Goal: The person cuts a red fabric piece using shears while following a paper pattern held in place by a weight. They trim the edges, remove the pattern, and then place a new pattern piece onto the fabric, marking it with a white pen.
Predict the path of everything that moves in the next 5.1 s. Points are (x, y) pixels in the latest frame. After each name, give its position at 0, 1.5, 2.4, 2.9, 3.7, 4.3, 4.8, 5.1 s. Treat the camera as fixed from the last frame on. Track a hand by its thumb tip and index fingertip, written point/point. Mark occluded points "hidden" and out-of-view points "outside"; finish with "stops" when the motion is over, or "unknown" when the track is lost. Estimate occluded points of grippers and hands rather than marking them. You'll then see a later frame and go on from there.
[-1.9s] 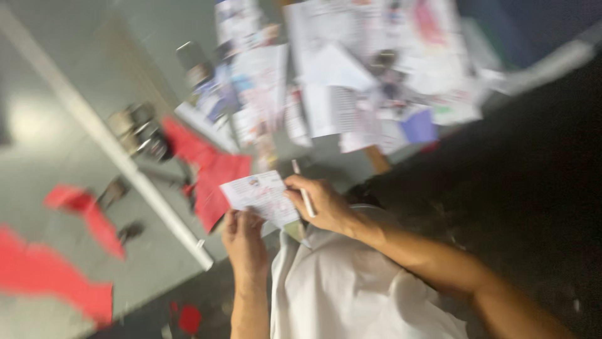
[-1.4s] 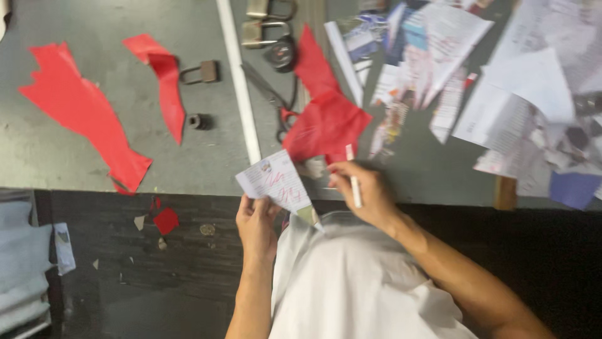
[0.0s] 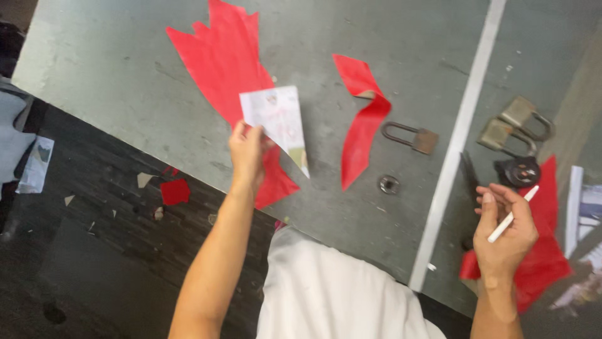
white marking pen: (513, 215) (285, 135) (388, 191) (379, 184) (359, 176) (547, 260) (561, 272) (487, 198)
paper pattern with green tip: (278, 121) (216, 44) (221, 45) (221, 46) (219, 46) (220, 40) (225, 42) (225, 41)
triangular red leather piece with beige back: (536, 264) hidden hidden hidden hidden (567, 225) (599, 240) (490, 157)
left hand: (262, 129)/(262, 121) (212, 58)/(201, 34) (211, 60)/(204, 33) (212, 61)/(205, 33) (213, 61)/(205, 32) (214, 57)/(208, 29) stops
right hand: (488, 197)/(491, 191) (277, 124)/(281, 116) (379, 175)/(385, 172) (370, 168)/(373, 165) (352, 161)/(358, 155) (527, 236)/(546, 238) (540, 245)/(560, 260) (482, 171)/(493, 166)

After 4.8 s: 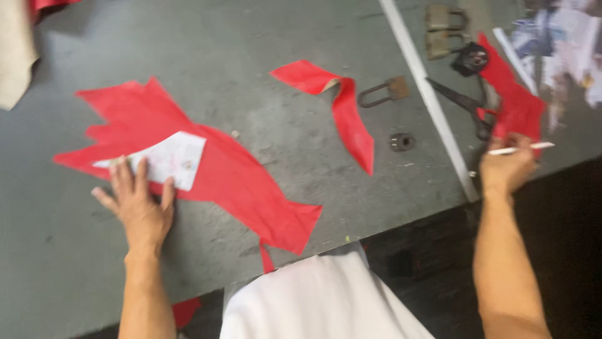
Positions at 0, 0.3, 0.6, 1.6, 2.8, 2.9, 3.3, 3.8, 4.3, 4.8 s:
white marking pen: (520, 149) (487, 140) (355, 170) (360, 185) (572, 126) (567, 103) (544, 103) (492, 103) (516, 120) outside
paper pattern with green tip: (169, 160) (165, 159) (165, 163) (162, 159) (162, 189) (155, 181) (150, 169) (142, 170) (170, 151) (163, 172)
triangular red leather piece with beige back: (519, 118) (464, 112) (281, 128) (298, 181) (502, 117) stops
white printed paper pattern with red edge: (578, 40) (578, 40) (578, 40) (578, 40) (578, 40) (578, 40) (546, 55) (476, 88) (488, 89) outside
left hand: (173, 179)/(144, 157) (169, 182)/(139, 161) (166, 184)/(136, 163) (164, 185)/(133, 162) (189, 196)/(168, 185) (170, 198)/(160, 183) (162, 202)/(155, 172) (167, 198)/(145, 173) (206, 182)/(173, 154) (203, 184)/(165, 154)
right hand: (498, 142)/(513, 143) (470, 125)/(472, 118) (327, 158)/(325, 146) (334, 186)/(333, 173) (570, 116)/(571, 112) (552, 99)/(554, 95) unknown

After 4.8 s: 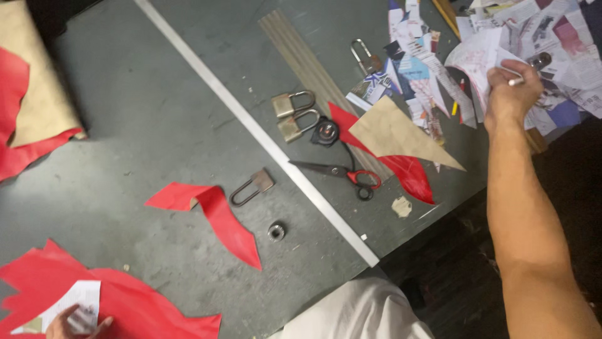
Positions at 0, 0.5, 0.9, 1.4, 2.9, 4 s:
white marking pen: (516, 82) (484, 66) (477, 69) (434, 107) (399, 104) (318, 189)
paper pattern with green tip: (73, 302) (88, 295) (87, 304) (81, 302) (76, 302) (60, 293)
white printed paper pattern with red edge: (480, 58) (443, 45) (438, 49) (428, 57) stops
left hand: (118, 298)/(76, 284) (153, 290)/(98, 267) (153, 295)/(101, 274) (135, 303)/(85, 286) (118, 311)/(77, 295) (95, 305)/(68, 297)
right hand: (488, 72)/(503, 61) (458, 60)/(466, 52) (453, 66)/(459, 58) (414, 117)/(423, 100) (380, 116)/(384, 96) (301, 194)/(297, 181)

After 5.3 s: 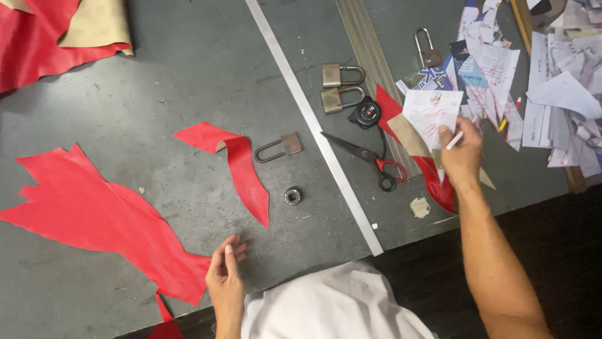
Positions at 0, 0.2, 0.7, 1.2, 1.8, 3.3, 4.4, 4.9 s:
white marking pen: (455, 139) (470, 118) (497, 109) (349, 162) (261, 200) (170, 240) (180, 239) (191, 254)
paper pattern with green tip: (433, 115) (450, 94) (469, 98) (469, 98) hidden hidden hidden hidden
curved red leather strip with beige back: (238, 158) (238, 158) (238, 158) (238, 158) (239, 155) (124, 203) (124, 213) (137, 226)
left hand: (228, 247)/(235, 236) (232, 251)/(237, 241) (243, 248)/(249, 244) (254, 250)/(259, 256) (188, 280)/(176, 263) (74, 190)/(67, 178) (87, 223)/(66, 206) (105, 236)/(87, 219)
right hand: (441, 128)/(448, 119) (457, 111)/(465, 102) (470, 111)/(489, 86) (326, 163)/(327, 148) (254, 207)/(243, 191) (154, 247)/(151, 231) (164, 249)/(163, 232) (174, 263)/(174, 245)

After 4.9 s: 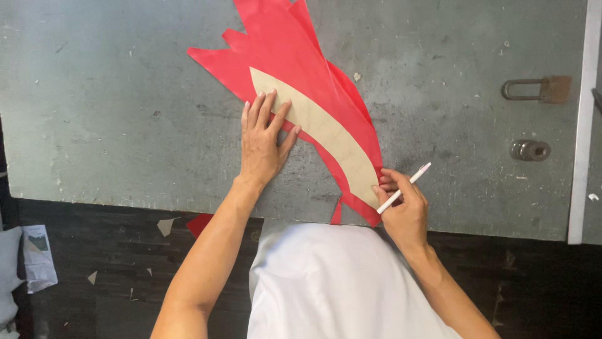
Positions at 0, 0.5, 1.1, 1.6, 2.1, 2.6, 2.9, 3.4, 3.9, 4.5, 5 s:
white marking pen: (404, 187) (405, 199) (418, 200) (415, 200) stops
left hand: (298, 129)/(288, 103) (302, 137)/(293, 111) (324, 146)/(324, 123) (321, 142)/(321, 119) (315, 146)/(321, 130) (310, 144)/(314, 127) (310, 143)/(314, 127) (307, 142)/(310, 125) (325, 150)/(310, 123) (289, 137)/(293, 118) (313, 152)/(318, 131)
right hand: (374, 188)/(382, 171) (376, 199)/(386, 180) (387, 198)/(397, 185) (376, 205)/(398, 191) (375, 202)/(394, 188) (374, 204)/(393, 190) stops

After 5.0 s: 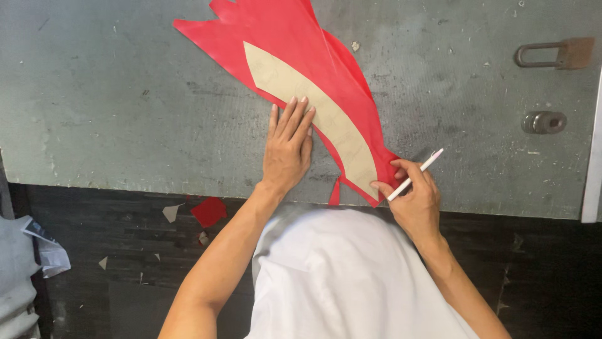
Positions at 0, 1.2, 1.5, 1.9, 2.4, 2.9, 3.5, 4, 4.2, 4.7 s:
white marking pen: (415, 174) (413, 173) (413, 172) (416, 171) (419, 171) (569, 180) outside outside outside outside
curved red leather strip with beige back: (323, 111) (320, 107) (322, 107) (321, 105) (316, 105) (308, 113) (263, 113) (444, 69) outside outside
left hand: (308, 132)/(311, 108) (295, 135)/(312, 114) (299, 134)/(312, 114) (300, 133)/(313, 113) (323, 123)/(318, 107) (341, 110)/(308, 100) (290, 116)/(270, 103) (471, 71)/(469, 25) outside outside
right hand: (373, 187)/(394, 165) (372, 183)/(392, 162) (372, 184)/(392, 162) (376, 182)/(393, 160) (389, 179)/(401, 161) (535, 174)/(552, 160) outside outside outside outside

